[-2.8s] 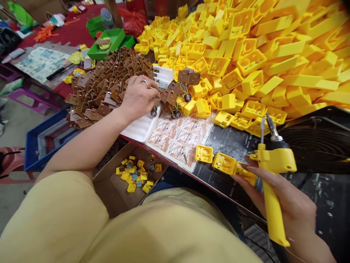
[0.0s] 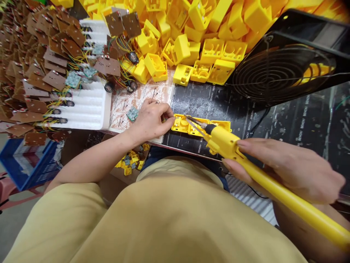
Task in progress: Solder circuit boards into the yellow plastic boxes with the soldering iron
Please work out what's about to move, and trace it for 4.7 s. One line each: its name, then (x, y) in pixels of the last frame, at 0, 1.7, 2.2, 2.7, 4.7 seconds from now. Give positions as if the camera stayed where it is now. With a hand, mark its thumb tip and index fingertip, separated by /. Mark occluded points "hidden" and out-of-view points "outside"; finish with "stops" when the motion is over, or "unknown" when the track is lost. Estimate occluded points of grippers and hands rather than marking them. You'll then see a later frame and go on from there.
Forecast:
yellow soldering iron: (243, 159) (233, 160) (244, 159) hidden (266, 158)
yellow plastic box: (198, 128) (198, 128) (198, 128) (198, 128) (186, 124)
yellow plastic box: (221, 128) (221, 128) (221, 128) hidden (207, 133)
left hand: (172, 119)/(169, 122) (169, 125)/(168, 127) (170, 125)/(169, 127) (142, 106)/(145, 100) (178, 116)/(178, 120)
right hand: (225, 159)/(230, 146) (214, 162)/(226, 164) (235, 164)/(246, 161) unknown

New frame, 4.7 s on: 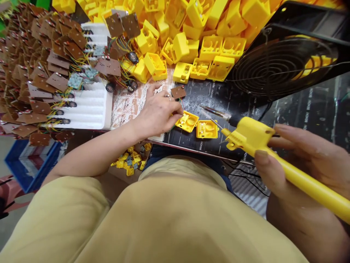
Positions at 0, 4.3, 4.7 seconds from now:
left hand: (178, 114)/(178, 118) (175, 123)/(173, 126) (171, 124)/(171, 127)

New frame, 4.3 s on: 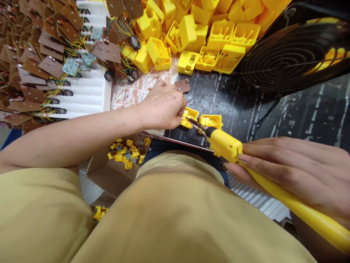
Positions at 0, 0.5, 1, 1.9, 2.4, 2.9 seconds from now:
yellow soldering iron: hidden (279, 150) (241, 113) (281, 154) (254, 167) (254, 165)
yellow plastic box: (211, 122) (211, 122) (211, 124) (197, 119) stops
left hand: (177, 117)/(174, 119) (172, 117)/(172, 120) (181, 95)/(176, 100) (181, 112)/(181, 117) (186, 112)/(182, 116) (185, 112)/(185, 115)

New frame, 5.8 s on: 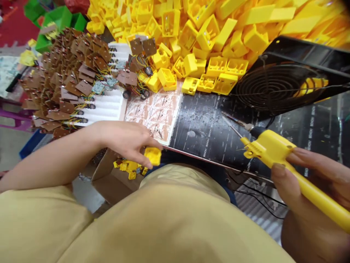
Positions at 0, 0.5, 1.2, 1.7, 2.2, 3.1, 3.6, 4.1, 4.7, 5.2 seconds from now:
yellow soldering iron: hidden hidden (242, 119) (244, 117) (236, 123) (244, 124) (257, 131) (210, 121) (230, 142) (236, 157)
yellow plastic box: hidden hidden (174, 115) (175, 116) (176, 118) (187, 128) (182, 131) (182, 131) (182, 131) (189, 134)
yellow plastic box: hidden hidden (198, 110) (198, 110) (203, 126) (203, 132) (203, 132) (200, 134) (209, 133) (209, 133)
yellow plastic box: (167, 79) (173, 79) (206, 122) (210, 127) (228, 141) (223, 140) (226, 141) hidden hidden (229, 141)
wired green and brown circuit boards: hidden hidden (174, 93) (172, 101) stops
left hand: (158, 149)/(168, 142) (170, 91)/(178, 72) (165, 106)/(175, 96) (189, 126)/(193, 117) (201, 133)/(205, 127) (186, 137)/(193, 125) (161, 117)/(156, 113) (149, 132)/(148, 135) (172, 131)/(174, 131) (179, 129)/(180, 132)

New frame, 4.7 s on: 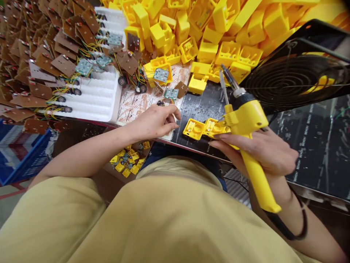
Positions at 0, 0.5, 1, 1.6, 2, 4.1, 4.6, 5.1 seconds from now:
yellow soldering iron: (246, 139) (249, 154) (251, 167) (265, 169) (295, 160) (263, 167) (257, 143) (251, 124)
yellow plastic box: (194, 129) (198, 129) (197, 129) (196, 129) (196, 128) (190, 128) (181, 128) (181, 128)
wired green and brown circuit boards: (173, 93) (173, 93) (173, 93) (173, 93) (173, 93) (173, 93) (176, 95) (180, 90)
left hand: (175, 125)/(177, 125) (182, 123)/(182, 125) (181, 120)/(181, 122) (189, 124)/(188, 118) (182, 121)/(185, 120) (178, 122)/(179, 127) (167, 96)/(173, 97) (170, 101)/(170, 102)

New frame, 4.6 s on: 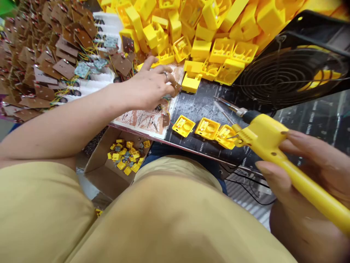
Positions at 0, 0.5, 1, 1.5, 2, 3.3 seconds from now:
yellow soldering iron: (244, 142) (241, 123) (239, 124) (285, 164) (254, 169) (263, 165)
yellow plastic box: (207, 129) (207, 129) (207, 129) (196, 125) stops
left hand: (161, 95)/(168, 97) (162, 100)/(163, 102) (173, 105)/(180, 102) (182, 112)/(183, 116) (185, 117)/(182, 119) (186, 115)/(185, 117)

